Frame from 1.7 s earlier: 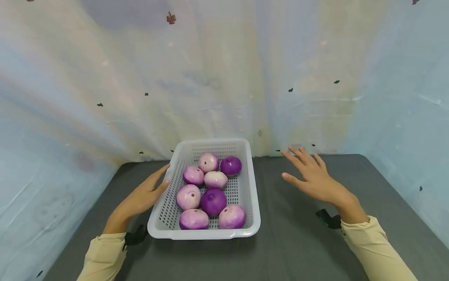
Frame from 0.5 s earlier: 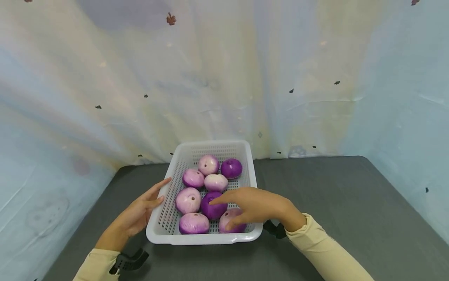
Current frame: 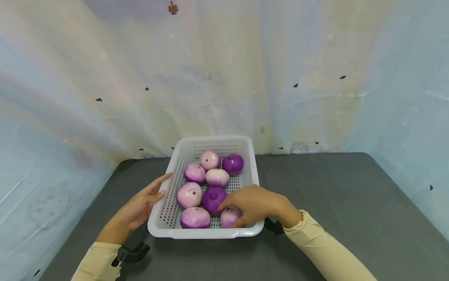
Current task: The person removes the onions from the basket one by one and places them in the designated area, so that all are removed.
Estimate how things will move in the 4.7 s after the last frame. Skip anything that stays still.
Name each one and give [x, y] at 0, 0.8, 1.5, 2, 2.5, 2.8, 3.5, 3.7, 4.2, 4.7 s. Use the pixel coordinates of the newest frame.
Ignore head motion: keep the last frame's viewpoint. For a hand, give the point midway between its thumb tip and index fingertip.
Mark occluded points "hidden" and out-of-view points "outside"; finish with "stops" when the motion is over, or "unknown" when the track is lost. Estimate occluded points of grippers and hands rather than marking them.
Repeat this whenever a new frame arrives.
purple onion: [232, 217] [233, 212] [246, 182] [256, 180] [259, 179] [258, 177] [256, 179] [258, 180] stops
right hand: [224, 221] [226, 213] [239, 183] [249, 183] [250, 181] [250, 180] [250, 179] [251, 182] [254, 185] [255, 184]

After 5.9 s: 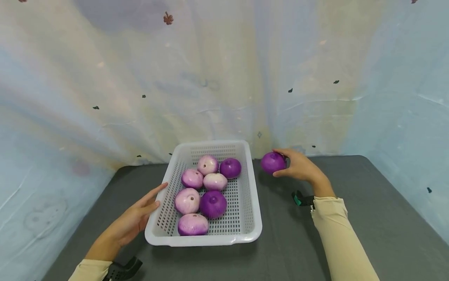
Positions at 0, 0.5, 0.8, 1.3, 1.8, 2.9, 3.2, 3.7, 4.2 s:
purple onion: [274, 163] [274, 167] [273, 172] [280, 181] [277, 183] stops
right hand: [272, 163] [271, 168] [272, 171] [277, 181] [276, 182] [277, 181] [276, 181] [275, 181] [278, 178]

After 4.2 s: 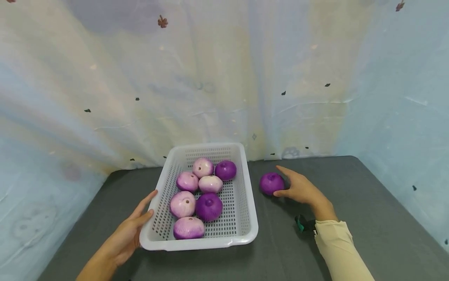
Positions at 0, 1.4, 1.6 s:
right hand: [273, 179] [221, 166] [219, 168]

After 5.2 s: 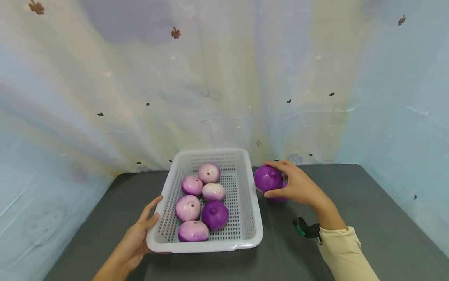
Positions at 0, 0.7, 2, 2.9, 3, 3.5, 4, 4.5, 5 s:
purple onion: [268, 180] [283, 190] [300, 180] [299, 181] [300, 182] [300, 182] [301, 185] stops
right hand: [263, 180] [278, 190] [296, 180] [296, 182] [296, 181] [297, 182] [298, 184] stops

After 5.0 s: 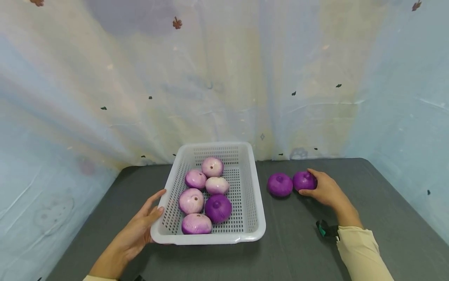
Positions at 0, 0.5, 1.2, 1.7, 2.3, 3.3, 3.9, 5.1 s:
purple onion: [218, 208] [218, 208] [218, 208] [218, 208] [218, 208] [218, 209] [222, 219] [224, 210]
right hand: [301, 182] [301, 183] [299, 174] [270, 177] [234, 193] [215, 210] [219, 221] [216, 212]

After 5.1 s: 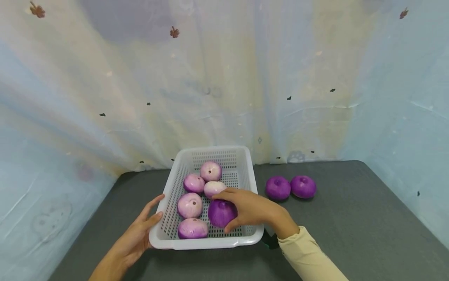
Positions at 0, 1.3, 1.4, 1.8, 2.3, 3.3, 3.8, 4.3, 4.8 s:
purple onion: [222, 213] [268, 203] [273, 202] [289, 199] [296, 193] [305, 181] [310, 178] [314, 178] [317, 179]
right hand: [215, 216] [261, 204] [265, 204] [281, 201] [288, 193] [300, 180] [307, 175] [310, 175] [314, 175]

